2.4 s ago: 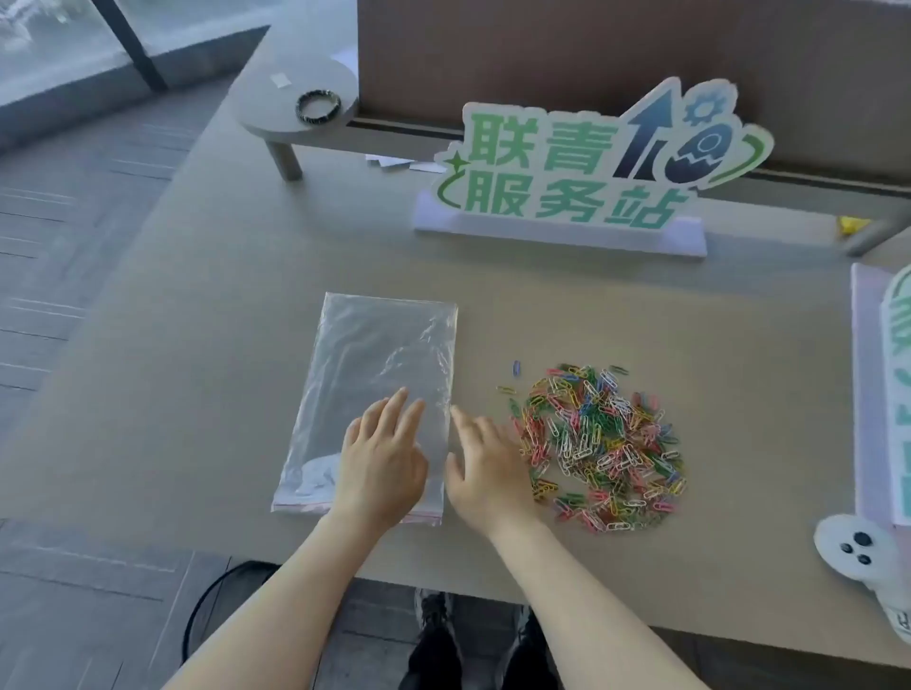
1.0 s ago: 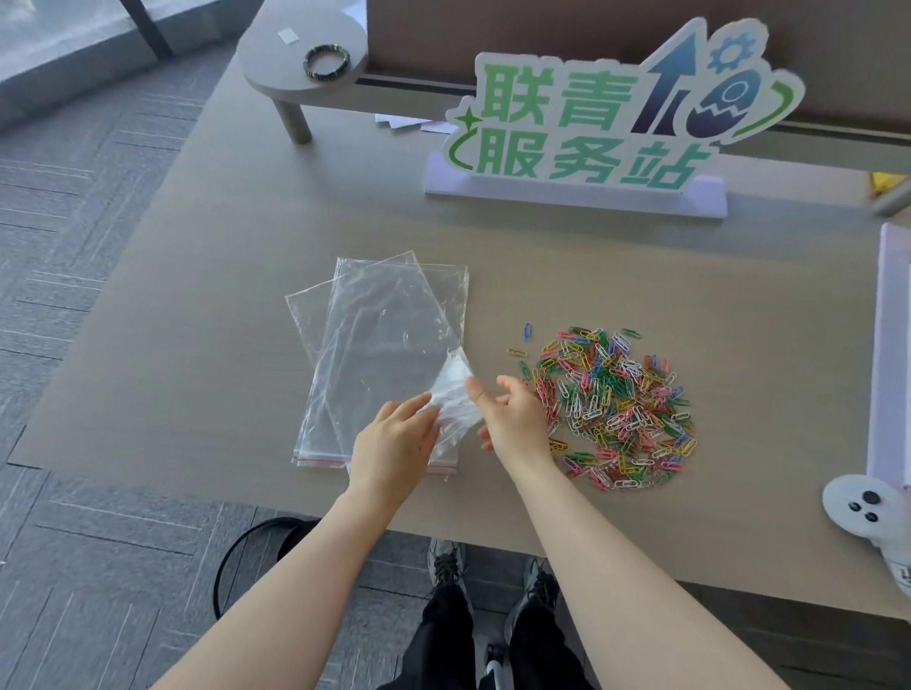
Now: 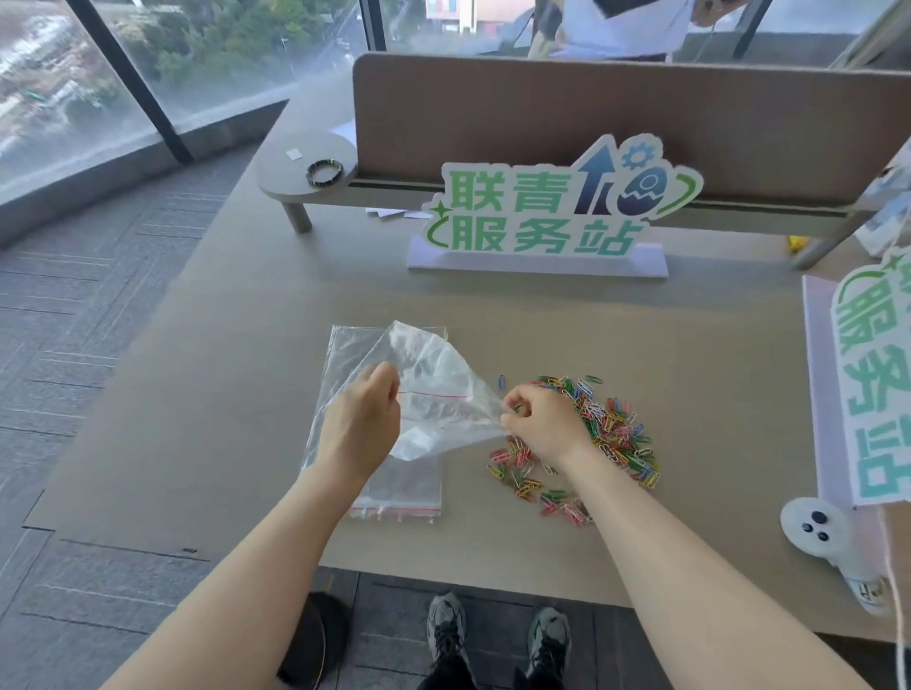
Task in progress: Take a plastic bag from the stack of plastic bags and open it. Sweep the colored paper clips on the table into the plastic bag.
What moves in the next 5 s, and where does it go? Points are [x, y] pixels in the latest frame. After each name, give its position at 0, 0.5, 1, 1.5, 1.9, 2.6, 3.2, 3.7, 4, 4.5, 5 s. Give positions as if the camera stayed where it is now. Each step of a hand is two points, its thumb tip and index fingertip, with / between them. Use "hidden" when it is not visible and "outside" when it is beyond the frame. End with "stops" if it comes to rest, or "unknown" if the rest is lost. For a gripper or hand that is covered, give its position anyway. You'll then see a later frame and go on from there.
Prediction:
clear plastic zip bag: [434, 396] [409, 378] [415, 398] [444, 489] [438, 606] outside [519, 646] [544, 640] stops
pile of colored paper clips: [584, 448] [584, 448] [584, 448] [584, 448] [584, 448] [574, 448] [575, 450] [575, 458] [573, 456] [575, 466] [573, 466]
left hand: [373, 399]/[381, 401] [329, 383]/[346, 381] [360, 398]/[405, 372] [404, 511]/[425, 459] [411, 638]/[417, 579] outside/[437, 682] [494, 682]/[477, 631] [523, 662]/[494, 617] [535, 658]/[501, 610] [541, 651]/[502, 604] [540, 650]/[496, 602]
right hand: [505, 417]/[505, 415] [485, 401]/[496, 400] [472, 381]/[489, 393] [559, 413]/[565, 430] [572, 452]/[559, 456] [566, 466]/[551, 445] [548, 483]/[531, 464] [568, 488]/[544, 474] [583, 514]/[562, 492] [570, 521]/[545, 503] [571, 544]/[544, 518]

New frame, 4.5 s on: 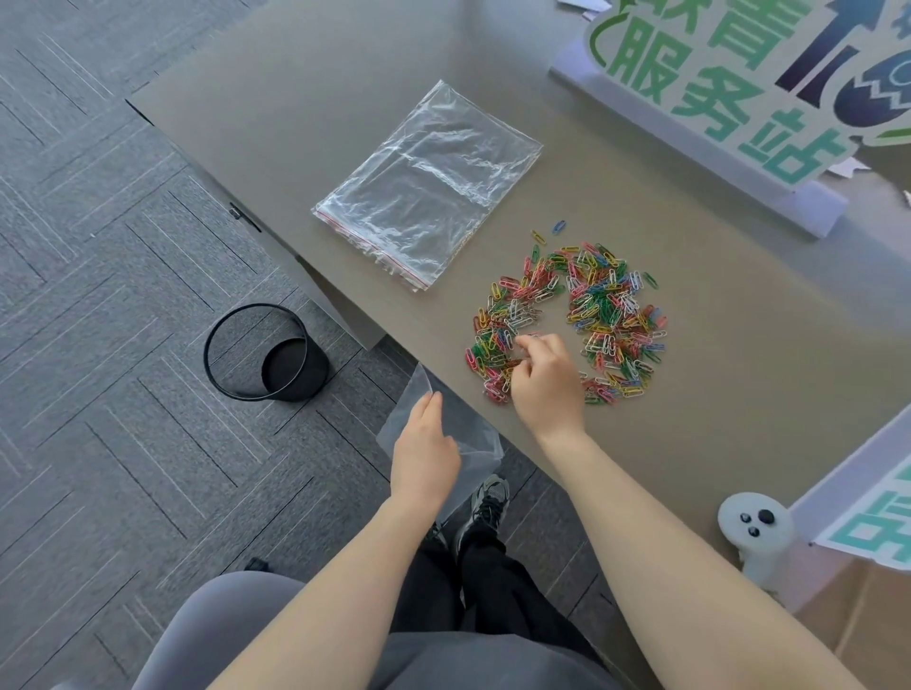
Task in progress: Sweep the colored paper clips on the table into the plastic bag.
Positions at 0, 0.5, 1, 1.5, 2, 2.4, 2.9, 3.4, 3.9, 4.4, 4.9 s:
clear plastic zip bag: [450, 438] [448, 436] [422, 429] [444, 415] [432, 403] [427, 392] [439, 408] [437, 409] [449, 419] [438, 399] [430, 391]
left hand: [437, 435]/[431, 387] [436, 434]/[427, 382] [436, 421]/[416, 369] [434, 416]/[413, 366] [432, 409]/[414, 356] [429, 408]/[409, 359] [422, 409]/[404, 357] [416, 415]/[399, 362] [430, 410]/[409, 364] [428, 396]/[394, 353] [427, 396]/[392, 348]
right hand: [531, 362]/[520, 338] [517, 380]/[511, 351] [478, 383]/[465, 361] [509, 353]/[507, 312] [469, 366]/[469, 331] [451, 379]/[445, 346] [481, 354]/[474, 314] [489, 358]/[480, 316] [506, 383]/[489, 343] [472, 385]/[462, 347] [473, 375]/[453, 341]

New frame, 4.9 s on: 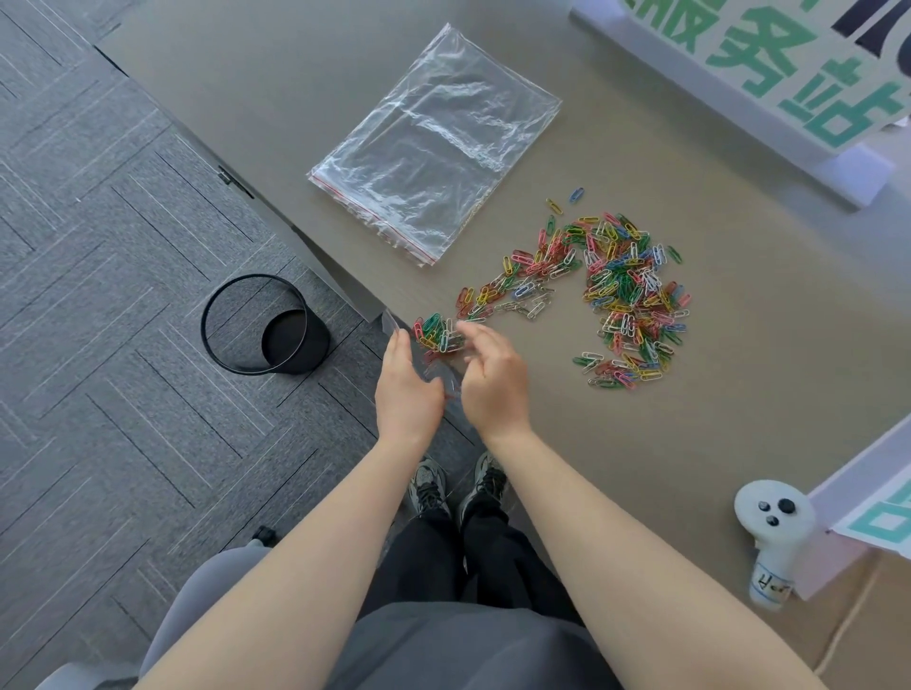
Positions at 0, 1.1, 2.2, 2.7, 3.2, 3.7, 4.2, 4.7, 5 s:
clear plastic zip bag: [437, 373] [430, 362] [435, 370] [424, 363] [432, 371] [440, 374] [445, 385] [451, 383] [458, 387]
pile of colored paper clips: [589, 292] [596, 290] [598, 290] [603, 290] [607, 289] [609, 287] [591, 292] [588, 298] [588, 300]
left hand: [434, 379]/[397, 328] [433, 371]/[397, 320] [433, 373]/[397, 319] [427, 374]/[394, 325] [432, 375]/[396, 321] [431, 380]/[398, 325] [437, 389]/[406, 335] [444, 388]/[412, 333] [447, 389]/[415, 331]
right hand: [484, 357]/[462, 322] [457, 363]/[438, 321] [482, 334]/[465, 283] [446, 361]/[428, 316] [478, 361]/[458, 309] [534, 276]/[557, 232] [493, 307]/[496, 269] [514, 332]/[506, 285] [515, 363]/[504, 314]

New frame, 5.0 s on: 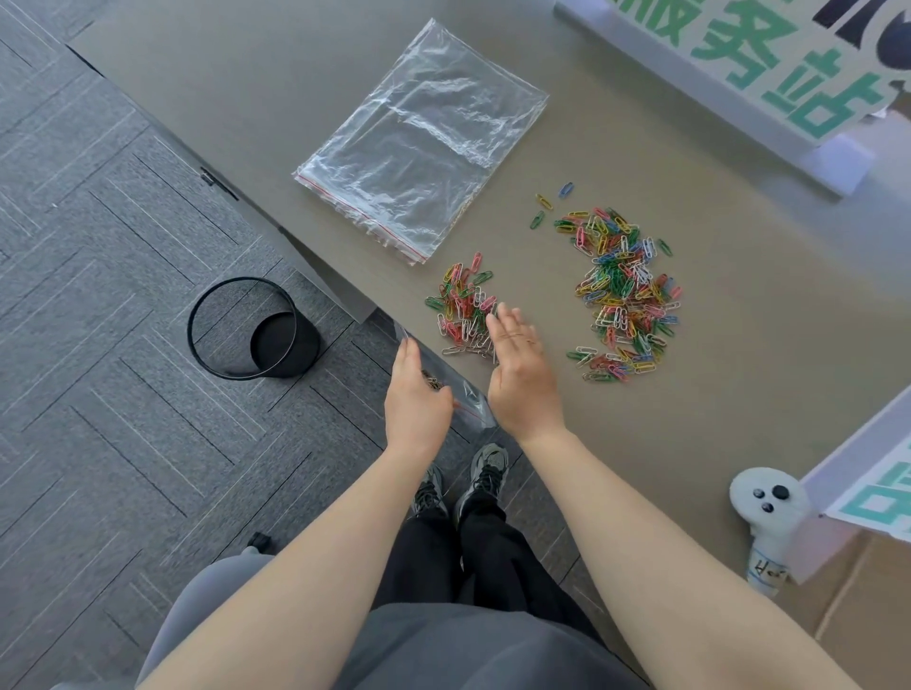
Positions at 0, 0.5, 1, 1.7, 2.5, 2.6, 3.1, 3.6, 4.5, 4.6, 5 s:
clear plastic zip bag: [453, 386] [443, 378] [444, 382] [434, 374] [429, 367] [436, 375] [430, 371] [432, 372] [422, 360] [416, 354] [399, 350]
pile of colored paper clips: [581, 294] [581, 296] [580, 297] [580, 299] [589, 299] [591, 299] [590, 298] [594, 297] [596, 293] [598, 292] [607, 292]
left hand: [441, 388]/[408, 331] [441, 389]/[409, 333] [440, 384]/[404, 331] [442, 382]/[406, 331] [441, 380]/[401, 333] [441, 386]/[403, 332] [434, 386]/[396, 333] [432, 381]/[394, 327] [424, 370]/[387, 319] [425, 364]/[383, 318] [411, 350]/[376, 316]
right hand: [509, 359]/[497, 311] [476, 367]/[470, 323] [507, 351]/[493, 299] [465, 367]/[453, 322] [460, 393]/[448, 349] [491, 374]/[477, 323] [469, 366]/[446, 320] [486, 359]/[466, 305] [454, 329]/[427, 283] [442, 338]/[422, 292] [418, 362]/[407, 319]

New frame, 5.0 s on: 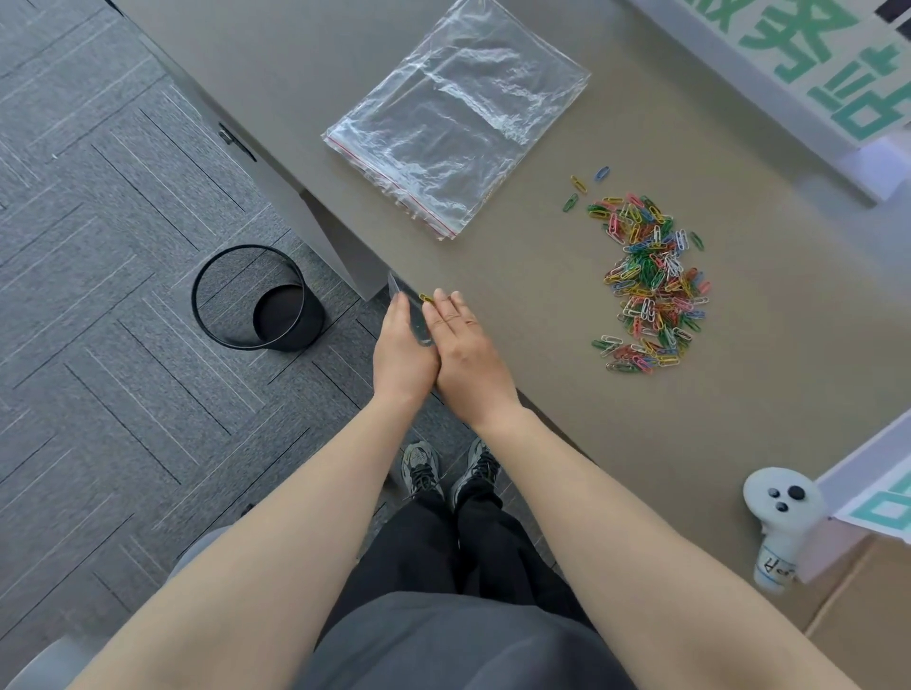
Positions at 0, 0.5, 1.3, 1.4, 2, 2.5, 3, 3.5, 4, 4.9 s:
clear plastic zip bag: [421, 327] [452, 347] [504, 409] [511, 412] [524, 423] [520, 416] [508, 405] [504, 401] [523, 420] [513, 406]
pile of colored paper clips: [646, 280] [653, 283] [665, 282] [665, 284] [655, 298] [658, 302] [664, 293] [673, 291] [654, 280] [649, 284]
left hand: [433, 327]/[399, 290] [446, 360]/[416, 297] [496, 414]/[474, 351] [502, 416]/[481, 353] [517, 432]/[491, 366] [528, 428]/[491, 370] [525, 419]/[484, 364] [523, 414]/[487, 365] [520, 426]/[487, 364] [511, 415]/[482, 350]
right hand: [442, 340]/[433, 296] [530, 342]/[517, 288] [635, 348]/[655, 314] [622, 355]/[641, 318] [627, 390]/[635, 339] [574, 413]/[582, 353] [543, 418]/[548, 368] [538, 442]/[529, 393] [610, 345]/[612, 284] [599, 363]/[595, 307]

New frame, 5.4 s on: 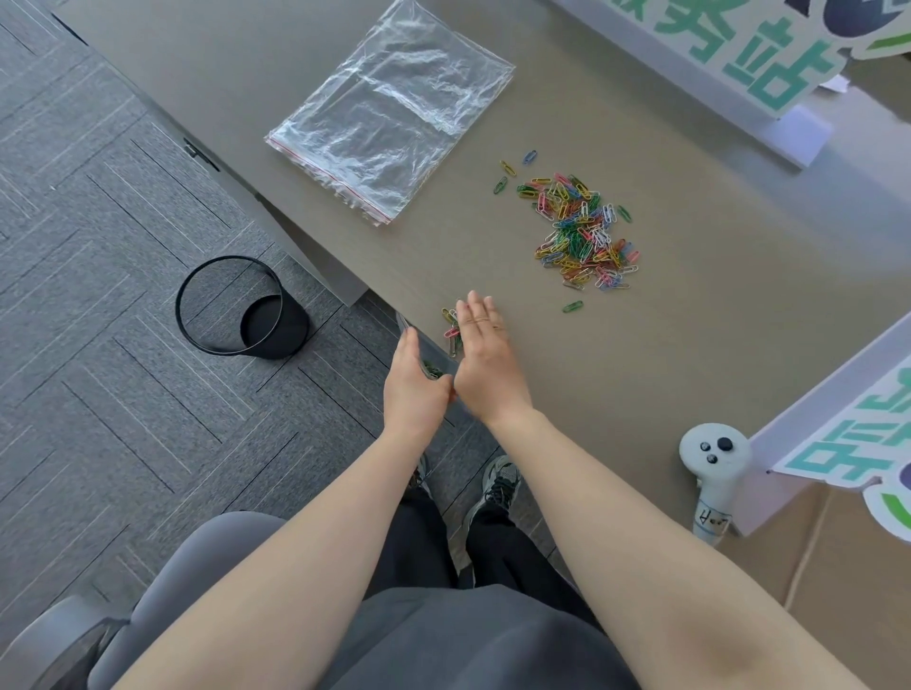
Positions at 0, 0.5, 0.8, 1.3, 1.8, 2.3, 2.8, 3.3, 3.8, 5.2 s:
clear plastic zip bag: [436, 363] [419, 357] [413, 355] [422, 355] [442, 367] [448, 369] [456, 375] [463, 387] [451, 377] [436, 367]
pile of colored paper clips: [572, 242] [580, 235] [581, 233] [581, 233] [583, 230] [580, 229] [556, 237] [552, 248] [546, 248] [539, 245]
left hand: [446, 379]/[410, 324] [436, 370]/[399, 325] [433, 372]/[415, 327] [436, 381]/[399, 327] [442, 377]/[409, 324] [448, 374]/[409, 326] [452, 382]/[420, 326] [462, 395]/[428, 333] [461, 389]/[426, 336] [451, 380]/[419, 334]
right hand: [472, 348]/[468, 298] [439, 363]/[432, 321] [443, 378]/[415, 329] [445, 368]/[431, 318] [537, 309]/[545, 258] [562, 281]/[589, 243] [506, 322]/[518, 276] [529, 343]/[534, 295] [489, 373]/[493, 316] [451, 390]/[448, 341]

